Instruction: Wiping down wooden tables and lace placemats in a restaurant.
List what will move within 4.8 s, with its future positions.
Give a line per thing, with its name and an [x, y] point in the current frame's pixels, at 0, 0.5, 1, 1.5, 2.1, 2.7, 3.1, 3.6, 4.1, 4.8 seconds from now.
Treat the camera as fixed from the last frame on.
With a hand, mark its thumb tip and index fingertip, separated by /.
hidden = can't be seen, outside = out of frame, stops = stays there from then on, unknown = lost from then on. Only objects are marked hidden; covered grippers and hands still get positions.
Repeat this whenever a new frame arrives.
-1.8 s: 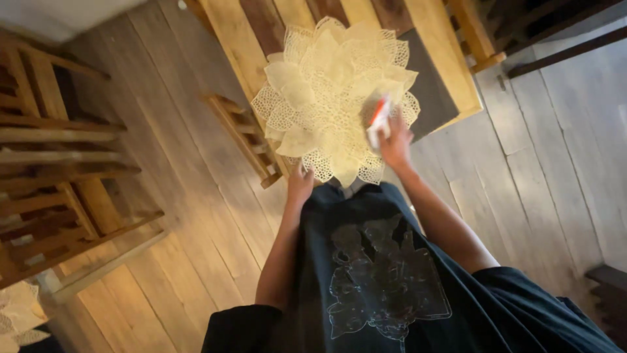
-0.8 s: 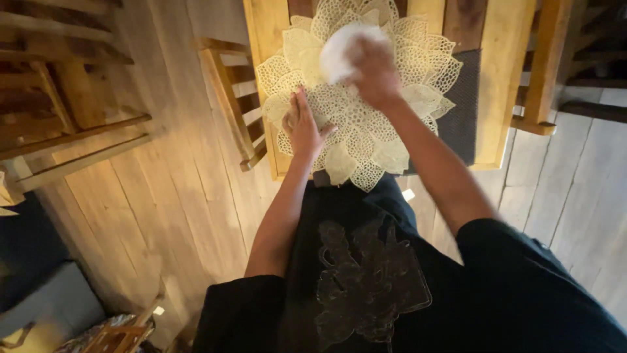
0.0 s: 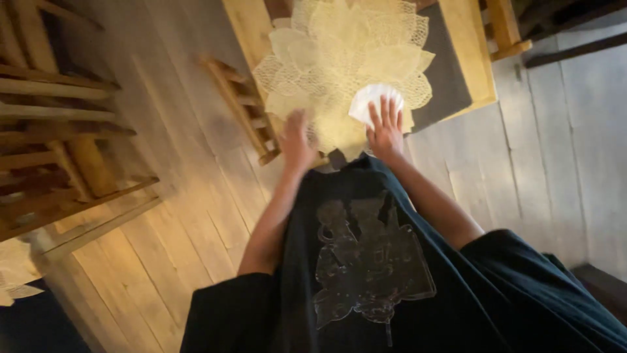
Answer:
white and orange cleaning cloth: [375, 105] [363, 122] [353, 122] [262, 171] [135, 128] outside outside outside outside outside
flower-shaped lace placemat: [341, 78] [341, 78] [346, 90] [340, 81] stops
left hand: [317, 136]/[304, 110] [324, 147]/[314, 121] [332, 157]/[315, 143] [236, 177]/[236, 165] [67, 175]/[75, 168] outside outside outside outside outside
right hand: [367, 125]/[374, 100] [359, 142]/[358, 119] [354, 131]/[354, 118] [268, 169]/[266, 169] [144, 125]/[140, 123] outside outside outside outside outside

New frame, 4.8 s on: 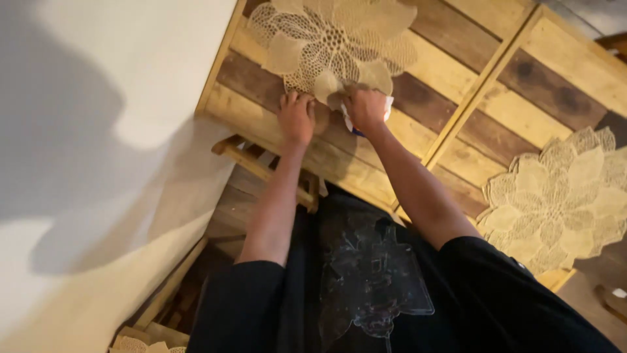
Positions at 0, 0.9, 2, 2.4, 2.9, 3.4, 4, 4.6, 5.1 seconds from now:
white and orange cleaning cloth: [366, 114] [422, 227] [434, 196] [393, 187] [408, 151] [393, 151] [365, 163] [446, 199] [399, 143]
flower-shaped lace placemat: [332, 39] [371, 172] [406, 162] stops
left hand: [311, 102]/[308, 100] [371, 216]/[373, 205] [371, 234]/[367, 224] [378, 193]/[376, 175] [369, 164]/[366, 127] [375, 163]/[364, 126] [340, 173]/[346, 154] [372, 162]/[378, 143] [366, 186]/[373, 156]
right hand: [342, 100]/[349, 87] [425, 224]/[418, 213] [419, 222]/[425, 194] [384, 209]/[375, 185] [400, 174]/[389, 151] [378, 167]/[381, 142] [349, 174]/[364, 151] [424, 187]/[453, 181] [388, 157]/[401, 128]

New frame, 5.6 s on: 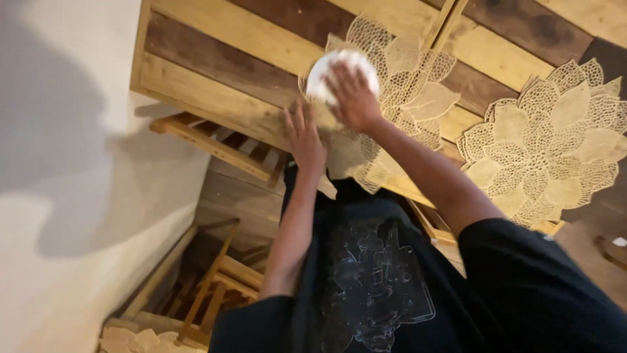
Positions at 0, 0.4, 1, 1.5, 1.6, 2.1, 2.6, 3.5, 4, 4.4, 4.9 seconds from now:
white and orange cleaning cloth: [343, 78] [380, 82] [383, 120] [406, 119] [411, 119] [438, 118] [366, 137] [376, 93] [349, 88] [385, 71] [308, 108]
flower-shaped lace placemat: [377, 106] [377, 106] [374, 103] [350, 101] [340, 125] [341, 124] [361, 110] stops
left hand: [323, 132]/[312, 103] [313, 143]/[287, 122] [316, 139]/[324, 147] [363, 159]/[361, 117] [390, 186]/[395, 162] [375, 161]/[367, 145] [339, 135]/[341, 117] [311, 124]/[317, 92] [311, 117]/[313, 92] [324, 131]/[312, 91] [294, 132]/[296, 121]
right hand: [335, 101]/[333, 67] [359, 101]/[365, 74] [365, 127]/[374, 106] [335, 154]/[330, 141] [347, 157]/[346, 133] [437, 138]/[449, 118] [369, 158]/[370, 132] [349, 118]/[372, 78] [327, 104]/[331, 68] [364, 81]/[367, 46] [293, 138]/[279, 108]

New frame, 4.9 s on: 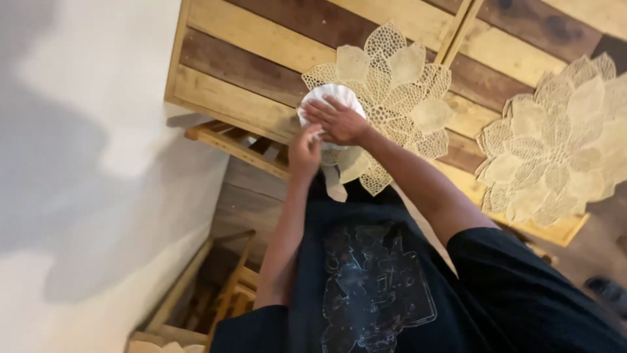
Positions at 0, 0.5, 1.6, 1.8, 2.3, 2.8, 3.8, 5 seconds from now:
white and orange cleaning cloth: [330, 113] [360, 121] [443, 146] [492, 167] [434, 276] [498, 241] [619, 176] outside
flower-shaped lace placemat: [377, 108] [377, 108] [394, 121] [422, 145] [441, 230] [546, 220] [541, 174] [546, 152]
left hand: [319, 135]/[319, 125] [340, 170]/[348, 141] [389, 178]/[401, 169] [407, 203]/[421, 191] [453, 303]/[475, 298] [583, 302]/outside [571, 234]/[582, 219] [579, 207]/[587, 187]
right hand: [317, 141]/[303, 113] [369, 150]/[389, 125] [450, 158]/[454, 144] [491, 191]/[500, 177] [445, 258]/[432, 254] [579, 219]/[552, 210] [618, 182]/[595, 173] outside/[617, 173]

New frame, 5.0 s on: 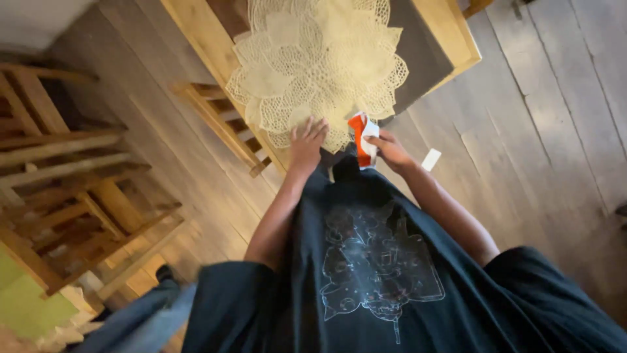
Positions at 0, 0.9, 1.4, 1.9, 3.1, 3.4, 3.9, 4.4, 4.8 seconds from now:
white and orange cleaning cloth: [364, 139] [317, 140] [283, 103] [256, 100] [176, 145] [176, 146] [188, 157] [191, 167] [234, 139]
flower-shaped lace placemat: [315, 74] [310, 122] stops
wooden slat-back chair: [223, 126] [223, 126] [223, 126] [223, 126] [208, 120] [185, 156] [185, 173] [180, 174] [164, 154]
left hand: [313, 142]/[326, 125] [305, 141]/[304, 132] [266, 108]/[260, 90] [240, 102]/[241, 89] [183, 129]/[193, 125] [155, 157]/[172, 153] [131, 184]/[143, 187] [137, 188]/[140, 193] [132, 176]/[106, 179]
right hand: [365, 138]/[359, 133] [343, 141]/[331, 140] [305, 100]/[299, 104] [267, 123]/[271, 112] [172, 157]/[180, 137] [180, 157]/[186, 142] [187, 167]/[189, 151] [191, 177]/[189, 163] [240, 145]/[234, 135]

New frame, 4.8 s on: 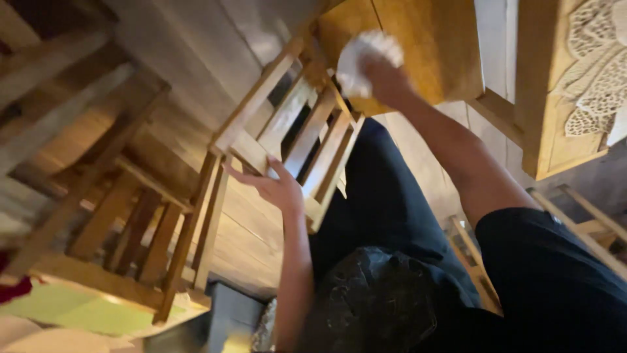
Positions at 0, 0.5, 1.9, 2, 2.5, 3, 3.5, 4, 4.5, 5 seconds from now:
white and orange cleaning cloth: [367, 63] hidden [471, 125] [495, 131] [551, 140] outside hidden hidden hidden outside
wooden slat-back chair: [313, 113] [371, 76] [473, 83] [497, 82] [526, 80] hidden hidden hidden hidden hidden
left hand: [269, 157]/[225, 165] [323, 141]/[306, 129] [463, 163]/[479, 137] [465, 165]/[493, 134] [482, 166]/[510, 123] outside unknown

